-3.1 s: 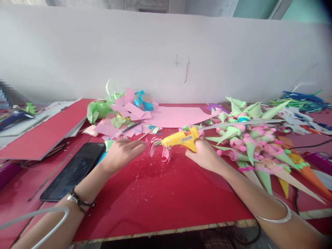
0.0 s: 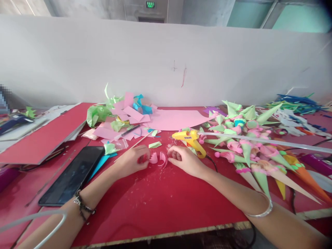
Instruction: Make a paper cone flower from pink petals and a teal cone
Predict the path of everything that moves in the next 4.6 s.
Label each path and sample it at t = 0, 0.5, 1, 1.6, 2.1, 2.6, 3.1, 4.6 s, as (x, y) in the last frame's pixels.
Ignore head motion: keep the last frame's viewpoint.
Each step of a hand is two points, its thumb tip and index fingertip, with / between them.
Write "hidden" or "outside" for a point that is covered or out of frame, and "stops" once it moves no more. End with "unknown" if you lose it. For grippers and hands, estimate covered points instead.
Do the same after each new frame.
pink paper petal rosette: (163, 160) (160, 161) (158, 162) (159, 165) (160, 167) (160, 166) (162, 160) (160, 169)
left hand: (145, 161)/(147, 163) (147, 162)/(150, 163) (155, 163)/(152, 165) (157, 165)/(152, 166) (158, 167)/(154, 169) (158, 166)/(154, 166) (155, 165)/(157, 164) (158, 166)/(156, 167)
right hand: (170, 159)/(169, 157) (167, 158)/(163, 155) (166, 160)/(164, 159) (166, 160)/(166, 163) (167, 163)/(169, 166) (167, 162)/(167, 164) (167, 162)/(169, 168) (167, 166)/(168, 168)

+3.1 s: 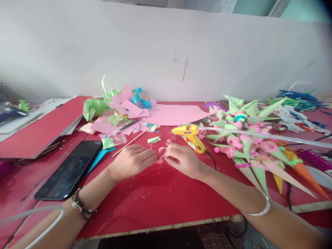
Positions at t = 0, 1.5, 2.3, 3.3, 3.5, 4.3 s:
pink paper petal rosette: (161, 154) (159, 163) (159, 162) (160, 162) (160, 163) (160, 168)
left hand: (154, 159)/(155, 159) (157, 161)/(155, 162) (159, 163)/(153, 166) (160, 170)/(161, 145) (160, 171)/(163, 150) (158, 172)/(164, 159)
right hand: (166, 157)/(168, 163) (166, 161)/(167, 162) (164, 161)/(168, 165) (168, 160)/(167, 161) (168, 160)/(167, 161) (165, 164)/(165, 164)

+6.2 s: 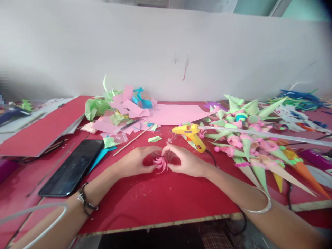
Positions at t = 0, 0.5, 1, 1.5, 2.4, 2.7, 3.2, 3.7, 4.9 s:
teal paper cone: (99, 158) (99, 158) (99, 158) (99, 158) (99, 158) (99, 158) (106, 151) (124, 138) (167, 155)
left hand: (154, 166)/(164, 156) (156, 160)/(152, 158) (157, 159)/(155, 159) (158, 159)/(156, 162) (130, 140)/(129, 130) (116, 132)/(109, 121) (104, 153)/(101, 151) (126, 141)/(129, 136) (161, 149)/(166, 143)
right hand: (169, 166)/(163, 158) (167, 158)/(166, 157) (166, 159)/(165, 159) (165, 158)/(164, 162) (168, 160)/(169, 162) (168, 159)/(169, 161) (170, 156)/(171, 162) (171, 153)/(171, 158) (160, 166)/(157, 159)

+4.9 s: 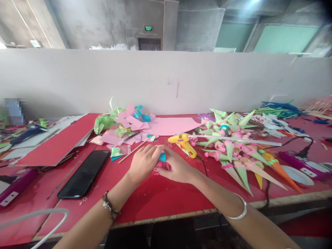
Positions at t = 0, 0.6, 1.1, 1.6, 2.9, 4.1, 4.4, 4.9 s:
pink paper petal rosette: (163, 166) (163, 166) (163, 166) (163, 166) (163, 166) (147, 157) (144, 156) hidden
teal paper cone: (162, 157) (150, 148) (150, 148) (147, 148) (141, 145) (137, 143) stops
left hand: (158, 154)/(162, 150) (156, 152)/(153, 146) (157, 154)/(155, 145) (159, 152)/(155, 149) (149, 143)/(151, 147) (145, 142)/(146, 145) (145, 143)/(146, 143) (145, 142)/(145, 146)
right hand: (157, 168)/(155, 163) (161, 161)/(154, 149) (164, 156)/(158, 143) (166, 152)/(163, 136) (168, 153)/(164, 150) (150, 161)/(149, 155) (147, 157)/(147, 154) (151, 152)/(149, 148)

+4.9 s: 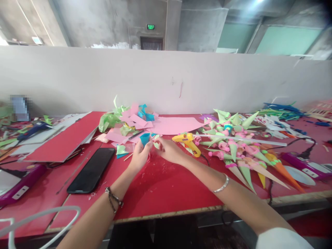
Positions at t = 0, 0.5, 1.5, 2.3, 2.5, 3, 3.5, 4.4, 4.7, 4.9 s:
yellow hot glue gun: (186, 141) (186, 141) (192, 131) (185, 139) stops
teal paper cone: (145, 139) (147, 143) (152, 146) (157, 145) (159, 147) (158, 147) (158, 147) stops
left hand: (152, 140)/(152, 144) (156, 144)/(151, 141) (159, 149)/(151, 151) (157, 149)/(155, 149) (155, 148)/(156, 146) (155, 148)/(156, 145) (152, 148)/(155, 145) (152, 146)/(153, 145) (152, 147)/(154, 145) (153, 148)/(152, 148)
right hand: (156, 150)/(154, 146) (193, 150)/(198, 151) (188, 140)/(191, 139) (180, 149)/(182, 146) (180, 150)/(182, 146) (185, 153)/(184, 151) (188, 153)/(186, 150) (184, 149)/(186, 144) (190, 148)/(188, 146) (191, 148)/(187, 144)

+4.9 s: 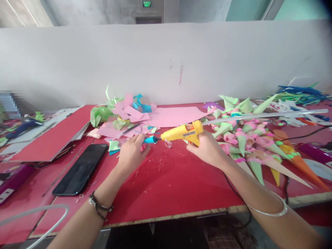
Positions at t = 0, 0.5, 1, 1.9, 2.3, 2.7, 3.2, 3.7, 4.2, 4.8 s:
left hand: (146, 144)/(146, 143) (148, 145)/(147, 145) (151, 146)/(149, 145) (153, 148)/(150, 147) (152, 147)/(154, 145) (150, 146)/(151, 142) (148, 145)/(148, 141) stops
right hand: (190, 143)/(186, 138) (190, 142)/(185, 140) (185, 141)/(185, 133) (188, 143)/(189, 146) (182, 147)/(184, 145) (183, 148)/(184, 148) (190, 149)/(191, 151) (191, 146)/(191, 147) (185, 148)/(184, 145) (188, 146)/(187, 147)

